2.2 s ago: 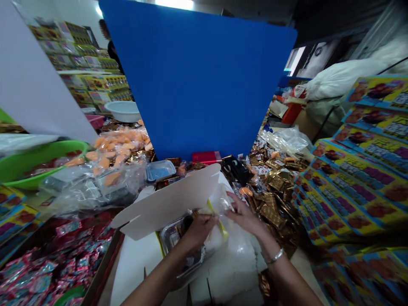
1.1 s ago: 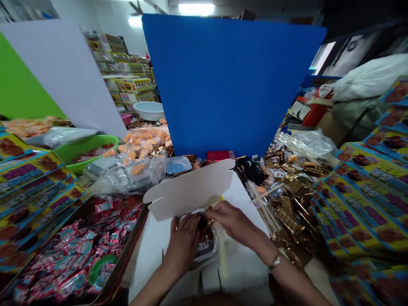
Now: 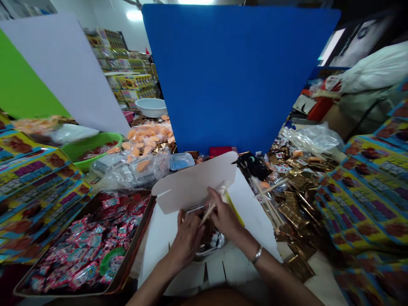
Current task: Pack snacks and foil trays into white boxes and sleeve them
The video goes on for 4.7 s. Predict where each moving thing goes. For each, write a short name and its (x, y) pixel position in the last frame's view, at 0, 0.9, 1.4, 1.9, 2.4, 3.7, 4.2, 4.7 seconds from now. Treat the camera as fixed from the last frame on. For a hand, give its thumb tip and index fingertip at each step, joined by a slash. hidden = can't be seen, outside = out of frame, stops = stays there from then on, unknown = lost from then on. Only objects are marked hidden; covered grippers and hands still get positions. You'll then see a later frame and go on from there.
printed yellow and blue box with white interior: (201, 212) (204, 209) (205, 213) (206, 217) (202, 213) (211, 214) (208, 209) (204, 202)
foil tray with snack packets: (204, 231) (203, 222) (204, 226) (205, 229) (203, 231) (201, 230) (194, 223) (194, 223)
clear packet of orange snacks: hidden hidden (274, 154) (243, 194) (223, 216) (227, 229) (221, 224) (213, 219)
small wrapped orange snack: (143, 165) (143, 165) (143, 165) (143, 165) (143, 165) (143, 165) (138, 170) (115, 183)
left hand: (199, 226)/(204, 223) (210, 226)/(214, 212) unknown
right hand: (212, 213)/(207, 190) (263, 167)/(261, 170) (267, 153)/(269, 154) (246, 194)/(241, 187) (222, 236)/(213, 213) (229, 203)/(222, 206) unknown

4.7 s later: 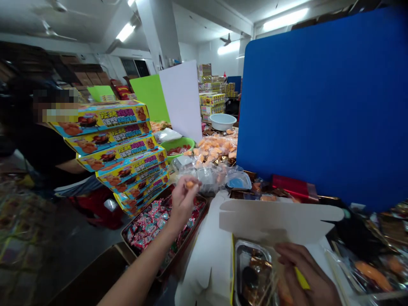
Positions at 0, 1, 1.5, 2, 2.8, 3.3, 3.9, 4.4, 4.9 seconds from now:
printed yellow and blue box with white interior: (271, 251) (270, 261) (264, 249) (264, 248) (269, 269) (265, 261) (262, 265) (261, 266) (263, 283)
foil tray with snack packets: (254, 274) (262, 280) (256, 269) (252, 262) (254, 274) (255, 268) (258, 275) (257, 274) hidden
wrapped wooden chopsticks: hidden (267, 264) (263, 262) (260, 266) (256, 271) (268, 276) (266, 286) (263, 295) hidden
clear packet of orange snacks: (285, 287) (298, 300) (288, 294) (293, 291) (287, 292) (288, 291) (282, 281) (285, 280) hidden
small wrapped orange snack: (190, 184) (292, 285) (284, 280) (290, 278) (286, 279) (290, 280) hidden hidden hidden
left hand: (195, 193)/(196, 191) (256, 272)/(255, 281) (261, 275)/(263, 267) (293, 297)/(273, 254) (256, 286)/(247, 268) (276, 305)/(263, 280) (244, 254)/(232, 227) (235, 243)/(244, 239) (240, 296)/(241, 258)
right hand: (287, 269)/(277, 255) (302, 279)/(296, 268) (299, 293)/(292, 290) (308, 230)/(306, 222) (307, 273)/(300, 253) (275, 280)/(296, 254) (269, 274)/(296, 250) (270, 277)/(296, 250) outside/(302, 275)

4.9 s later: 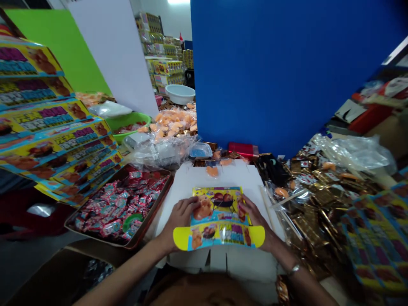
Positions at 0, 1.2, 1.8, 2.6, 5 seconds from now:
printed yellow and blue box with white interior: (218, 218) (243, 233) (251, 268) (211, 207) hidden
left hand: (202, 232)/(202, 207) (221, 259)/(228, 228) (218, 263)/(222, 221) (194, 215)/(193, 196) unknown
right hand: (243, 234)/(242, 204) (225, 194)/(209, 199) (209, 263)/(205, 250) (242, 224)/(239, 214) (283, 170)/(282, 172)

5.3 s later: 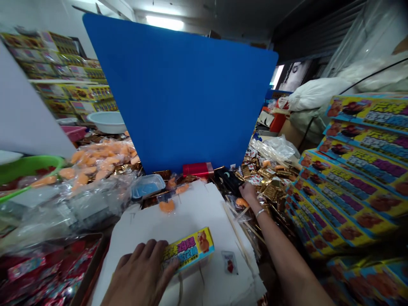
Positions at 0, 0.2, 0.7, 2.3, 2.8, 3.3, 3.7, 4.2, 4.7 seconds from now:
printed yellow and blue box with white interior: hidden (168, 263) (171, 258) (169, 288) (161, 304) hidden hidden hidden hidden
small clear sachet with red print: (229, 263) (229, 263) (229, 263) (229, 263) (229, 263) (229, 263) (229, 263) (229, 263) (237, 268)
right hand: (238, 185)/(240, 187) (241, 184)/(243, 185) (226, 234)/(226, 228) outside/(191, 273) unknown

